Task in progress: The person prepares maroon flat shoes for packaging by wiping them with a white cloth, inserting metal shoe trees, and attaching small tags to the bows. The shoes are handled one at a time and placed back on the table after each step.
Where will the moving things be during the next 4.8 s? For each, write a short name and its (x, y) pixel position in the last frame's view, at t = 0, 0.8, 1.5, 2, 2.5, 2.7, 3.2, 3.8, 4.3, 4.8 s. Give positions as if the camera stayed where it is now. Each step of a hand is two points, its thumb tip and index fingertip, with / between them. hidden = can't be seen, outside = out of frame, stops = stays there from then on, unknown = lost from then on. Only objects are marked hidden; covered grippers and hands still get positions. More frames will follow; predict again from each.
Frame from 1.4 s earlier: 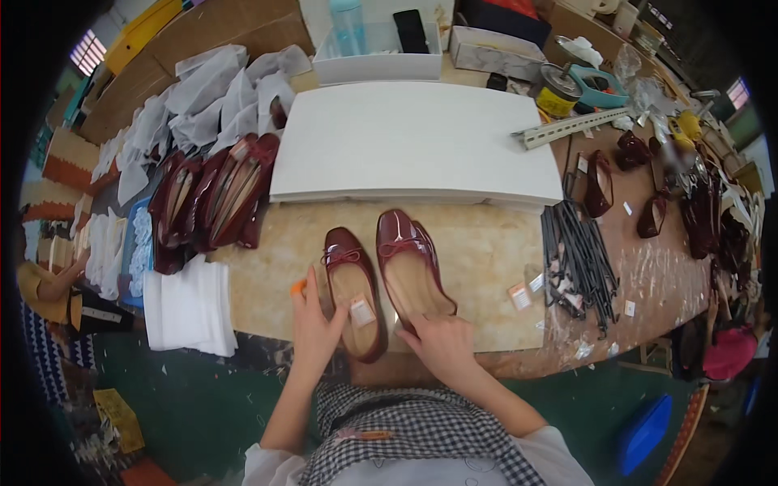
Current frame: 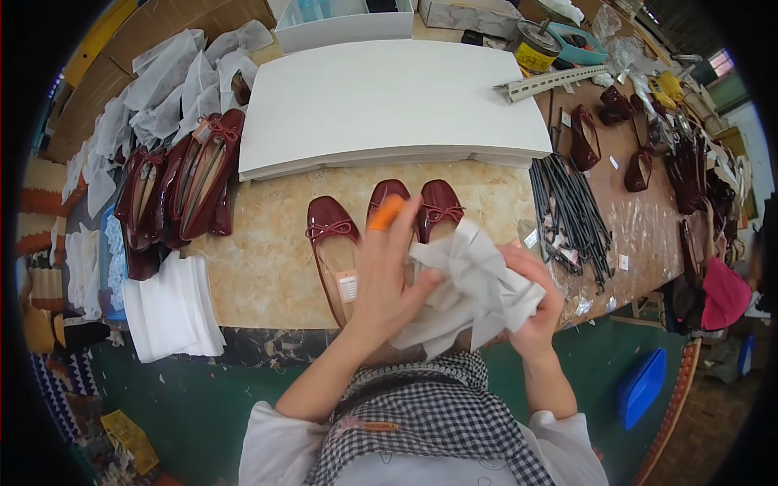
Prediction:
maroon flat shoe with bow: (389, 225) (389, 225) (389, 225) (389, 225) (388, 244) (383, 243) (384, 229) stops
white tissue paper sheet: (468, 289) (436, 234) (440, 217) stops
white tissue paper sheet: (391, 101) (391, 101) (374, 96) (390, 286) (385, 231) (385, 235) (382, 218) stops
white tissue paper sheet: hidden hidden hidden (374, 101) (374, 101) (374, 101) (366, 100) (425, 318) (319, 280) (332, 245)
left hand: (437, 257)/(417, 207) (475, 326)/(456, 323) (377, 115)/(370, 92) (395, 285)/(385, 252) (439, 317)/(429, 310) (436, 314)/(427, 309) (390, 103)/(375, 66) (413, 309)/(410, 284) (379, 311)/(370, 296) (391, 320)/(375, 292)
right hand: (470, 305)/(472, 256) (438, 245)/(432, 217) (484, 253)/(490, 219) (419, 293)/(418, 239) (392, 241)/(383, 227) (386, 249)/(384, 206) (426, 238)/(420, 202) (414, 295)/(410, 251) (362, 261)/(349, 244) (334, 239)/(333, 206)

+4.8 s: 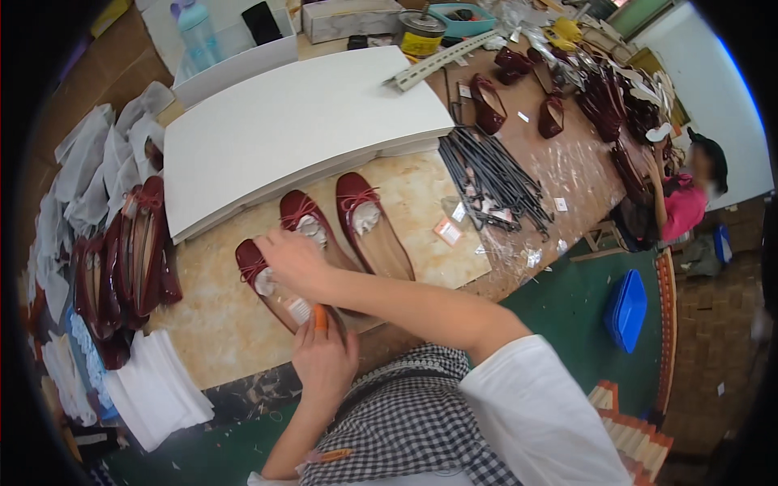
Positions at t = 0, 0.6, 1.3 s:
maroon flat shoe with insole label: (282, 295) (270, 308) (252, 276)
white tissue paper sheet: (266, 281) (235, 274) (235, 274)
left hand: (348, 333)/(325, 313) (259, 333)/(251, 306) (229, 320)/(245, 279)
right hand: (273, 276)/(262, 246) (479, 181)/(488, 179) (330, 311)/(318, 293)

